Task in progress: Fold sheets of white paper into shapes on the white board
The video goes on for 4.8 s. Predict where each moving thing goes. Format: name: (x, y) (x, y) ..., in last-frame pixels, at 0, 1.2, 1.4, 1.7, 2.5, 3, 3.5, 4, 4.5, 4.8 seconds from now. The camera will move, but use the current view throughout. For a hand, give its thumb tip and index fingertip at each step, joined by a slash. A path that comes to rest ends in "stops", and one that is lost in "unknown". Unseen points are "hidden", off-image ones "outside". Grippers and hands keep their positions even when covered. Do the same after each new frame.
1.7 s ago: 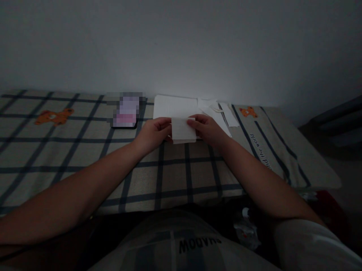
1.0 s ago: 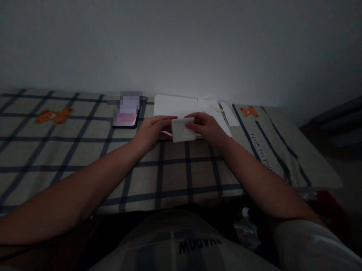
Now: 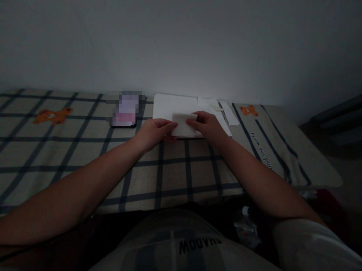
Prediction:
creased white paper sheet: (184, 125) (188, 135) (189, 134) (187, 140) (186, 140) (184, 141) (187, 130) (187, 129) (185, 126) (186, 134)
left hand: (179, 125)/(178, 130) (181, 141)/(180, 143) (183, 140)/(180, 144) (180, 129)/(180, 128) (179, 130)/(180, 130) (179, 130)/(178, 132) (180, 134)/(180, 139) (179, 130)/(180, 137) (178, 126)/(179, 132) (180, 131)/(180, 138)
right hand: (185, 122)/(186, 122) (185, 125)/(186, 130) (186, 125)/(187, 130) (184, 131)/(185, 134) (182, 133)/(185, 137) (181, 133)/(183, 138) (185, 122)/(185, 126) (185, 122)/(185, 125) (184, 123)/(189, 128) (185, 120)/(187, 127)

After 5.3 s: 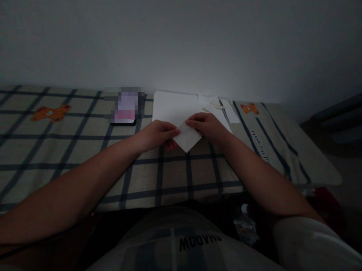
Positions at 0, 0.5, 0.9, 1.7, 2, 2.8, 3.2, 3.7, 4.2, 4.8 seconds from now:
creased white paper sheet: (187, 135) (187, 138) (185, 132) (184, 130) (179, 138) (176, 135) (178, 130) (179, 121) (181, 122) (182, 122)
left hand: (180, 133)/(179, 140) (181, 134)/(179, 141) (179, 130)/(179, 137) (178, 127)/(179, 133) (178, 126)/(176, 132) (172, 120)/(172, 126) (174, 119)/(172, 127) (176, 118)/(173, 125) (169, 116)/(170, 115) (170, 117)/(171, 116)
right hand: (184, 122)/(186, 125) (184, 121)/(186, 125) (186, 121)/(188, 126) (187, 120)/(190, 126) (182, 128)/(186, 132) (184, 124)/(188, 128) (187, 120)/(193, 126) (185, 120)/(190, 127) (187, 120)/(193, 126) (187, 119)/(194, 126)

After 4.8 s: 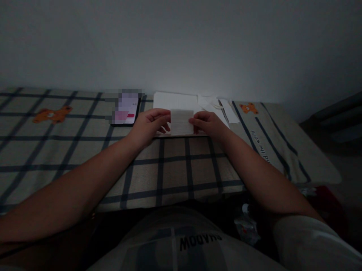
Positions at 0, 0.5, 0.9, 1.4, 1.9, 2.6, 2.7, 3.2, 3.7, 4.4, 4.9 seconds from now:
creased white paper sheet: (182, 122) (182, 121) (182, 121) (183, 121) (179, 118) (179, 114) (179, 114) (177, 115) (175, 117) (179, 111) (182, 113)
left hand: (170, 118)/(171, 116) (171, 117)/(172, 117) (172, 120)/(173, 115) (168, 119)/(172, 116) (166, 115)/(165, 114) (174, 119)/(173, 114) (179, 124)/(176, 111) (177, 128)/(177, 117) (184, 127)/(178, 126) (164, 111)/(161, 120) (168, 113)/(169, 116)
right hand: (187, 120)/(193, 126) (187, 118)/(192, 125) (187, 119)/(192, 125) (189, 117)/(193, 123) (187, 120)/(187, 124) (183, 124)/(191, 128) (182, 124)/(190, 128) (180, 127)/(189, 132) (177, 131)/(184, 135) (196, 113)/(204, 119) (196, 111)/(200, 113)

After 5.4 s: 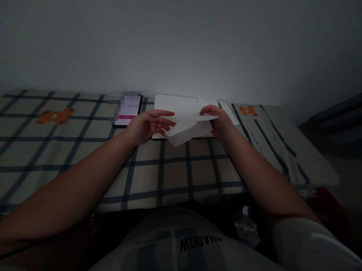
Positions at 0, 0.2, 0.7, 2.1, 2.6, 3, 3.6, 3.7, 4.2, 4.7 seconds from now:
creased white paper sheet: (189, 123) (192, 134) (192, 141) (179, 140) (177, 135) (177, 133) (177, 131) (179, 129) (181, 120) (181, 120)
left hand: (161, 120)/(173, 117) (175, 122)/(181, 126) (184, 129)/(181, 139) (176, 121)/(174, 125) (172, 116)/(167, 123) (171, 115)/(165, 122) (172, 114)/(166, 121) (175, 116)/(170, 121) stops
right hand: (202, 115)/(202, 114) (199, 121)/(198, 121) (195, 125)/(193, 125) (186, 123)/(188, 129) (183, 128)/(186, 133) (182, 129)/(185, 133) (183, 127)/(186, 130) (185, 124)/(188, 128) (186, 121)/(186, 124) (185, 122)/(188, 127)

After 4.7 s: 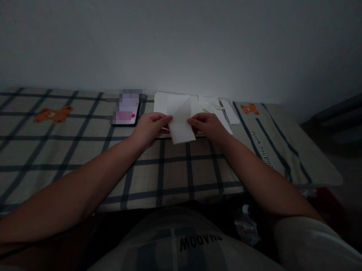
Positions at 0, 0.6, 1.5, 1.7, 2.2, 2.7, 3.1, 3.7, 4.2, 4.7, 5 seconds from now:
creased white paper sheet: (181, 119) (179, 124) (178, 129) (178, 128) (180, 124) (182, 115) (182, 111) (181, 109) (184, 105) (186, 104) (187, 104)
left hand: (173, 116)/(170, 122) (173, 118)/(169, 119) (167, 109)/(163, 114) (166, 109)/(162, 113) (171, 112)/(168, 117) (174, 119)/(170, 123) (174, 120)/(173, 123) (174, 120)/(172, 124) (175, 121)/(171, 126) (176, 122)/(172, 127) (175, 121)/(173, 124)
right hand: (186, 120)/(188, 126) (184, 124)/(188, 128) (183, 129)/(187, 133) (183, 129)/(188, 133) (186, 123)/(189, 127) (188, 117)/(190, 121) (188, 118)/(190, 122) (187, 119)/(189, 123) (190, 116)/(191, 120) (191, 114)/(194, 118) (192, 113)/(195, 118)

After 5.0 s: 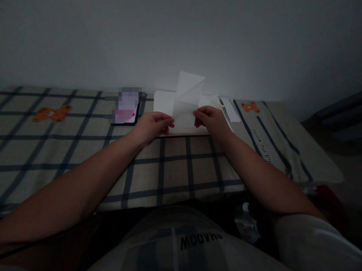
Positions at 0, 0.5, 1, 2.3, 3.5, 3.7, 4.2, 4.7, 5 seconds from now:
creased white paper sheet: (187, 102) (187, 101) (180, 118) (193, 107) (182, 106) (183, 104) (179, 107) (178, 120) (177, 123)
left hand: (175, 120)/(173, 123) (174, 121)/(172, 121) (175, 117)/(171, 121) (169, 120)/(173, 107) (160, 106)/(160, 106) (160, 105)/(159, 106) (157, 108)/(157, 110) (164, 114)/(166, 106) (181, 146)/(184, 125)
right hand: (192, 111)/(195, 116) (192, 110)/(196, 114) (186, 120)/(189, 123) (206, 103)/(210, 107) (197, 111)/(203, 100) (198, 112)/(201, 99) (195, 125)/(193, 128) (193, 136)/(189, 135) (192, 140)/(189, 137)

